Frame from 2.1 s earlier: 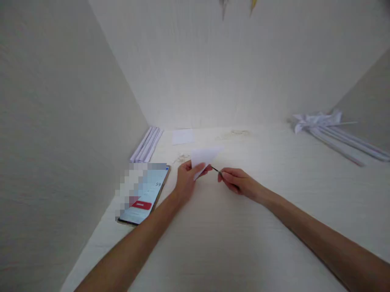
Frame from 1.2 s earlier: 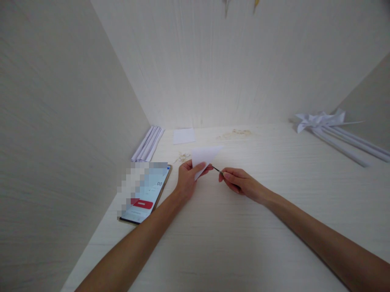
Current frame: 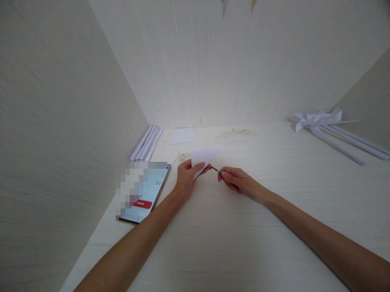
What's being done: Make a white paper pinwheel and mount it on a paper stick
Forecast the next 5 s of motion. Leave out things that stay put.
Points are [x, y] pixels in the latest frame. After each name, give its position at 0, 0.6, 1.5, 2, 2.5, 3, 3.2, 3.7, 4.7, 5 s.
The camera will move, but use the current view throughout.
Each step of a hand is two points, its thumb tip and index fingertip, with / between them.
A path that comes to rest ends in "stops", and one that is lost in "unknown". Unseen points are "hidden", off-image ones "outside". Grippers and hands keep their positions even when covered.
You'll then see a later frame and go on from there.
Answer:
white paper square: [202, 157] [201, 158] [203, 156] [204, 157] [221, 166] [206, 157] stops
small metal thread snips: [222, 174] [222, 173] [233, 148] [234, 149] [238, 149] [233, 149] [232, 148] [224, 174] stops
left hand: [207, 163]/[206, 162] [206, 161]/[205, 161] [207, 162]/[206, 162] [208, 163]/[208, 163] [223, 175]/[221, 175] [210, 164]/[209, 165] [210, 164]/[208, 165] stops
right hand: [220, 173]/[220, 183] [219, 172]/[218, 181] [233, 148]/[232, 149] [231, 153]/[230, 148] [225, 166]/[227, 182] [234, 152]/[235, 152] [240, 151]/[236, 154] [223, 172]/[218, 182] stops

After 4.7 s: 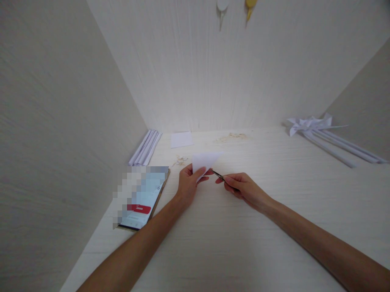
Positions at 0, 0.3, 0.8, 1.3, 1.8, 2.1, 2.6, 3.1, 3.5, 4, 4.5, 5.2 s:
white paper square: [204, 161] [203, 163] [203, 162] [203, 162] [203, 163] [202, 162] [219, 175] [218, 176] [218, 181] [219, 174] [219, 169] [213, 159]
small metal thread snips: [224, 178] [223, 179] [223, 179] [223, 179] [223, 179] [223, 179] [243, 165] [243, 165] [241, 165] [250, 163] [251, 164] [253, 163]
left hand: [207, 167]/[207, 166] [207, 168]/[207, 165] [207, 167]/[206, 166] [207, 167]/[207, 166] [207, 167]/[207, 166] [206, 166]/[205, 166] [222, 182]/[224, 182] [208, 166]/[220, 182] [203, 165]/[209, 178] [215, 172]/[210, 167] [204, 165]/[201, 160] [211, 168]/[209, 175]
right hand: [221, 177]/[216, 185] [221, 176]/[216, 185] [221, 177]/[216, 186] [221, 177]/[215, 185] [221, 177]/[216, 186] [220, 178]/[215, 186] [231, 168]/[236, 174] [233, 174]/[233, 170] [233, 178]/[233, 170] [236, 166]/[241, 172] [238, 165]/[244, 175] [242, 162]/[240, 169]

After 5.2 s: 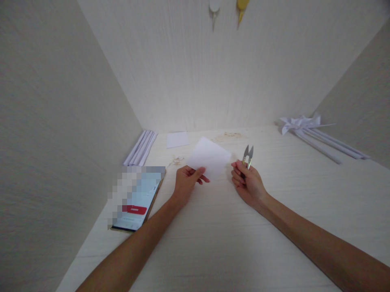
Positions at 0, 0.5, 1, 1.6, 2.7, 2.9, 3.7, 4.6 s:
white paper square: [208, 158] [194, 153] [195, 156] stops
small metal thread snips: [247, 161] [220, 176] [218, 179] stops
left hand: [206, 167]/[204, 174] [200, 164]/[197, 166] [202, 166]/[199, 165] stops
right hand: [236, 160]/[234, 167] [219, 174]/[209, 180] [217, 175]/[215, 188] [215, 176]/[216, 189] stops

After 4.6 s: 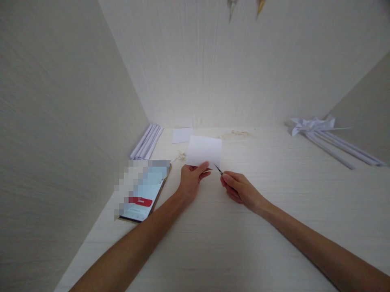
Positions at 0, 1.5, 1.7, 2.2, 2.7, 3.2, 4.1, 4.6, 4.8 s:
white paper square: [205, 152] [205, 153] [206, 153] [208, 154] [209, 154] [209, 154] [211, 158] [215, 161] [215, 161]
left hand: [211, 163]/[207, 162] [212, 163]/[209, 161] [212, 164]/[209, 160] [215, 167]/[212, 162] [215, 167]/[213, 164] [208, 161]/[205, 162] [212, 164]/[209, 164] [215, 167]/[213, 168] [215, 167]/[213, 168]

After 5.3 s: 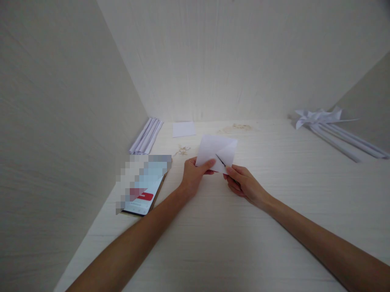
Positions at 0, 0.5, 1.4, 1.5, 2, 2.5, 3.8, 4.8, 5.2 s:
white paper square: [217, 153] [217, 153] [218, 153] [217, 154] [216, 153] [196, 140] [208, 148] [203, 146] [203, 144]
left hand: [217, 160]/[214, 162] [217, 160]/[214, 161] [216, 160]/[214, 161] [216, 160]/[214, 161] [210, 157]/[210, 160] [194, 144]/[193, 161] [216, 160]/[215, 169] [214, 161]/[216, 172] [215, 159]/[218, 168]

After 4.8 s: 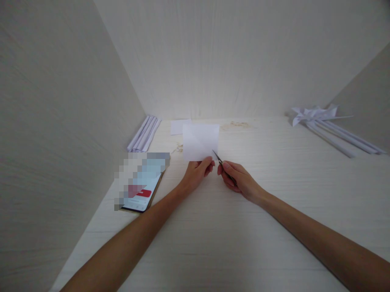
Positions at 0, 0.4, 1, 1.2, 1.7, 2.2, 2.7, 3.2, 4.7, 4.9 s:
left hand: [211, 157]/[213, 168] [212, 156]/[216, 164] [213, 155]/[217, 163] [213, 156]/[216, 164] [212, 156]/[216, 163] [213, 156]/[215, 164] [212, 156]/[215, 163] [213, 157]/[215, 164] [211, 154]/[209, 155] [212, 154]/[209, 155]

